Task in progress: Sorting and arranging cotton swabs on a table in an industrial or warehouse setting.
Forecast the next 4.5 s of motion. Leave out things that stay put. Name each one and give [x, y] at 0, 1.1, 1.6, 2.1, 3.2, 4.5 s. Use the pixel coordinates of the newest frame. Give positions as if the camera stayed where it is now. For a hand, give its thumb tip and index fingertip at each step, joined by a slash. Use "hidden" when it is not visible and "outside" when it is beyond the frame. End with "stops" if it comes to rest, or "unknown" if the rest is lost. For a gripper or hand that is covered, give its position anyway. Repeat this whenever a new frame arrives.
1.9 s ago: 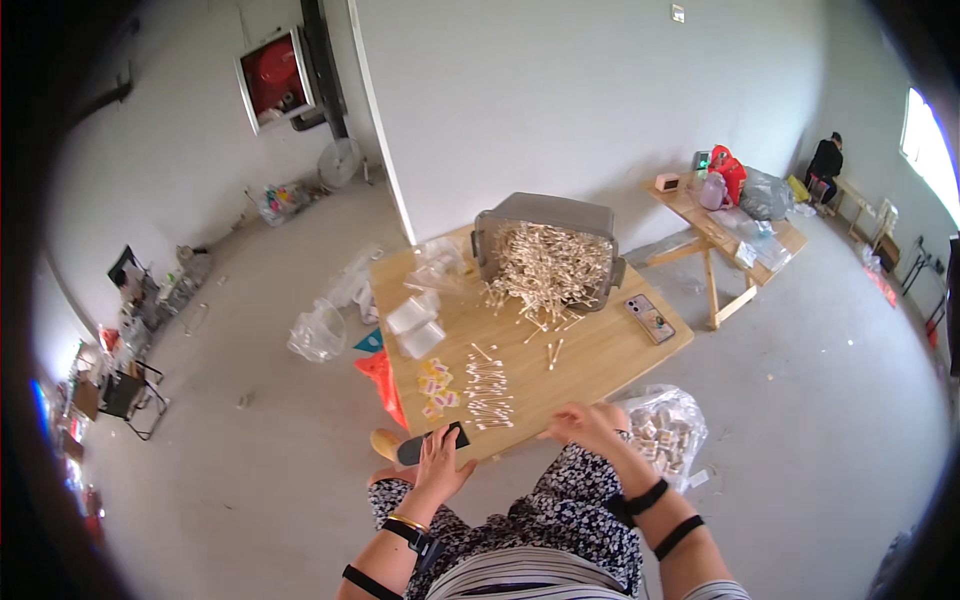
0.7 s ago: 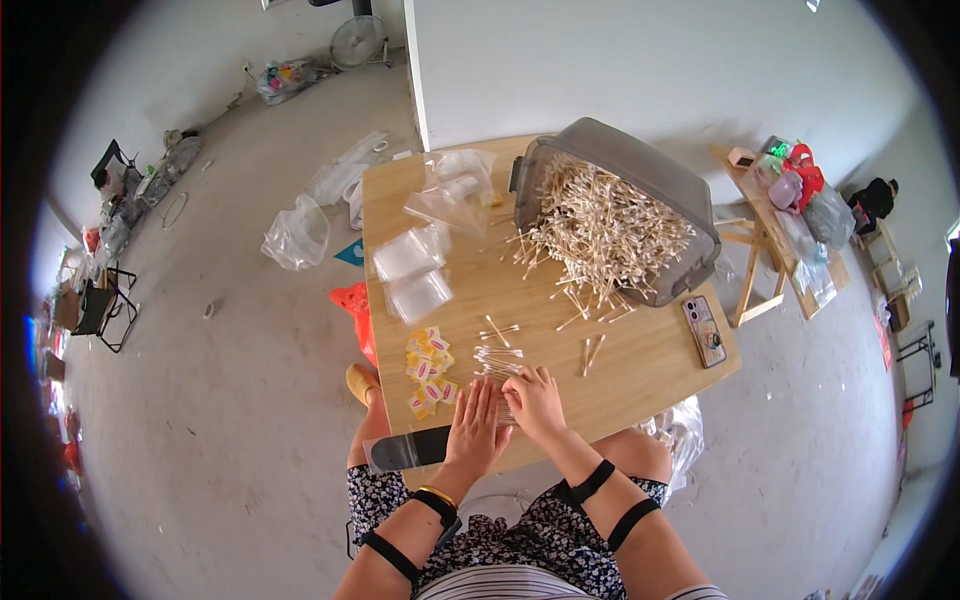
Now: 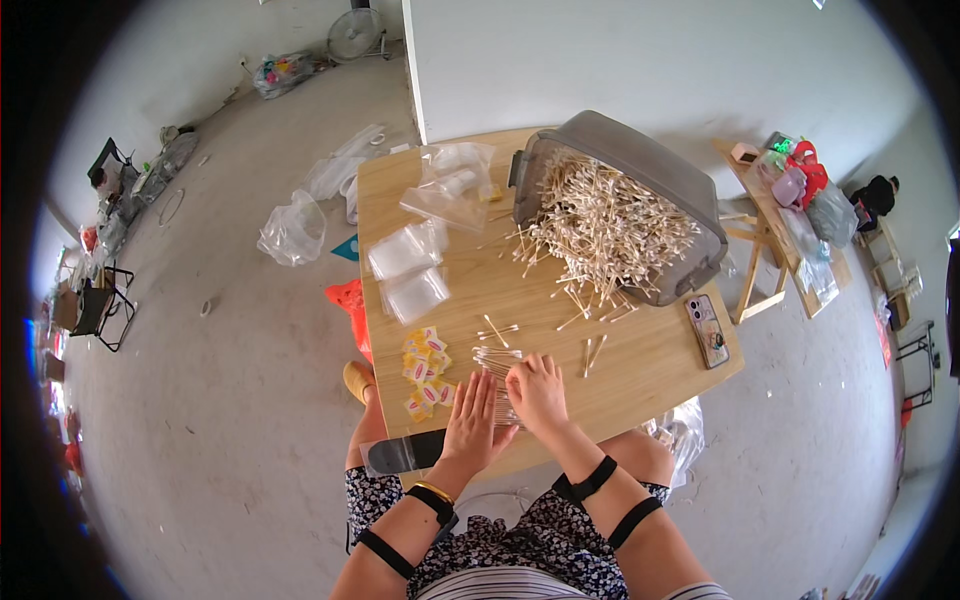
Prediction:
left hand: [515, 428]/[492, 380] [505, 409]/[486, 363] [507, 411]/[490, 364] [522, 402]/[493, 349] [517, 411]/[492, 360] [517, 438]/[492, 389]
right hand: [513, 381]/[514, 380] [549, 376]/[544, 352] [517, 385]/[525, 356] [541, 391]/[554, 364] stops

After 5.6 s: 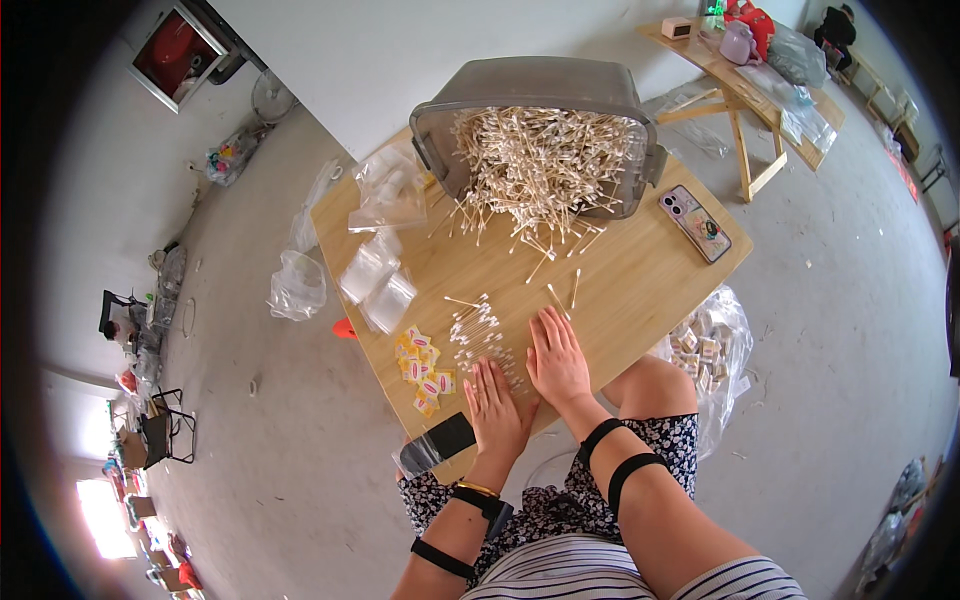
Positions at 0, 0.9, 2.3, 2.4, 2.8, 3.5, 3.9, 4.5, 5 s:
left hand: [536, 398]/[492, 365] [536, 415]/[494, 378] [506, 339]/[465, 311] [509, 338]/[469, 309] [508, 334]/[467, 303] [500, 338]/[459, 307] [489, 342]/[444, 313] [521, 351]/[483, 306] [526, 356]/[487, 312]

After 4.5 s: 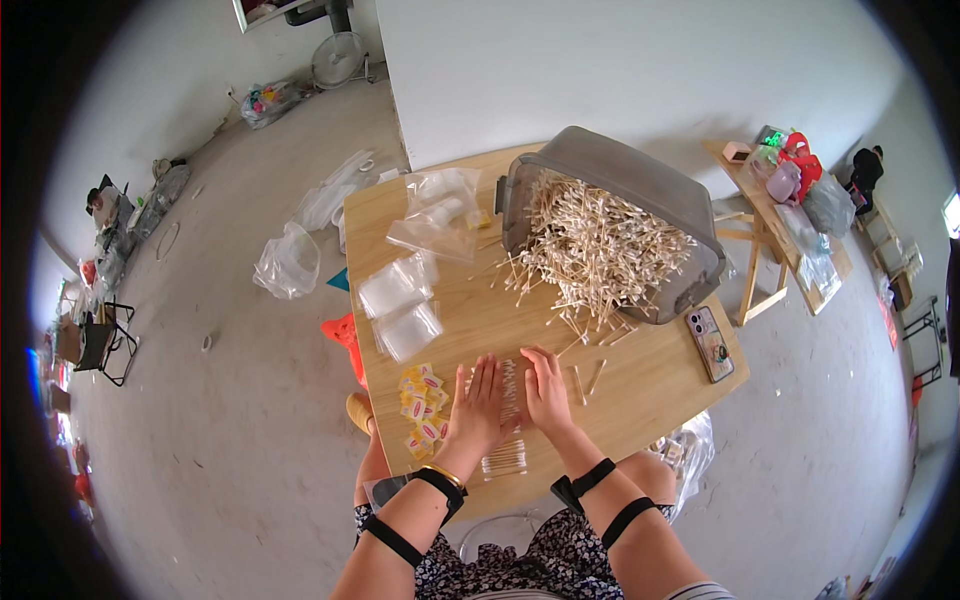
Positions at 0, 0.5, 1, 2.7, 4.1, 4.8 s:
left hand: [518, 416]/[496, 363] [523, 422]/[499, 370] [525, 436]/[501, 384] unknown

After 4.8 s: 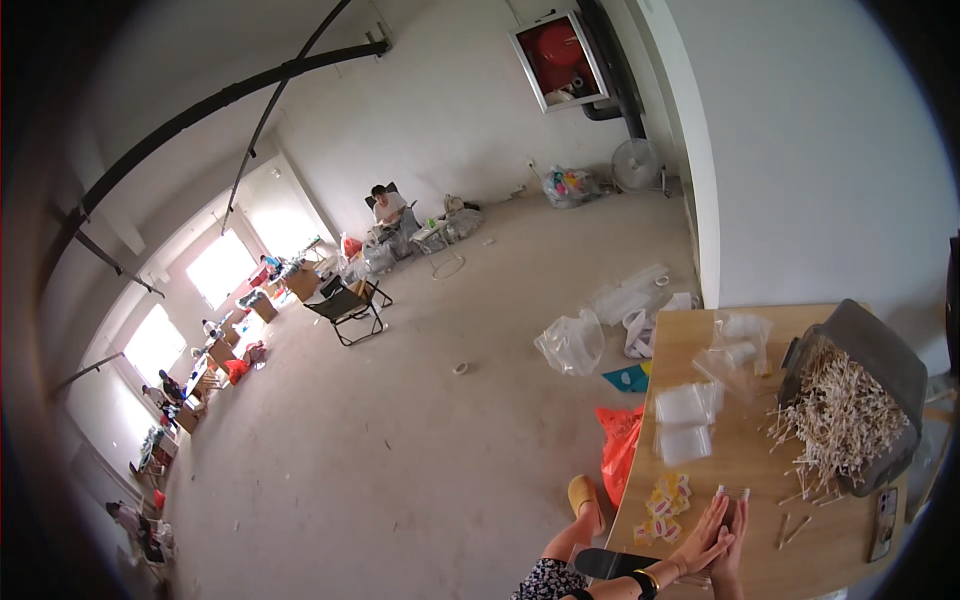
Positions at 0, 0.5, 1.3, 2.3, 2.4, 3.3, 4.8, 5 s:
right hand: [725, 529]/[739, 502] [742, 537]/[762, 516] [744, 540]/[763, 517] [743, 548]/[762, 530] [742, 550]/[761, 531] [741, 561]/[761, 540] [755, 561]/[770, 549] [778, 542]/[800, 533]

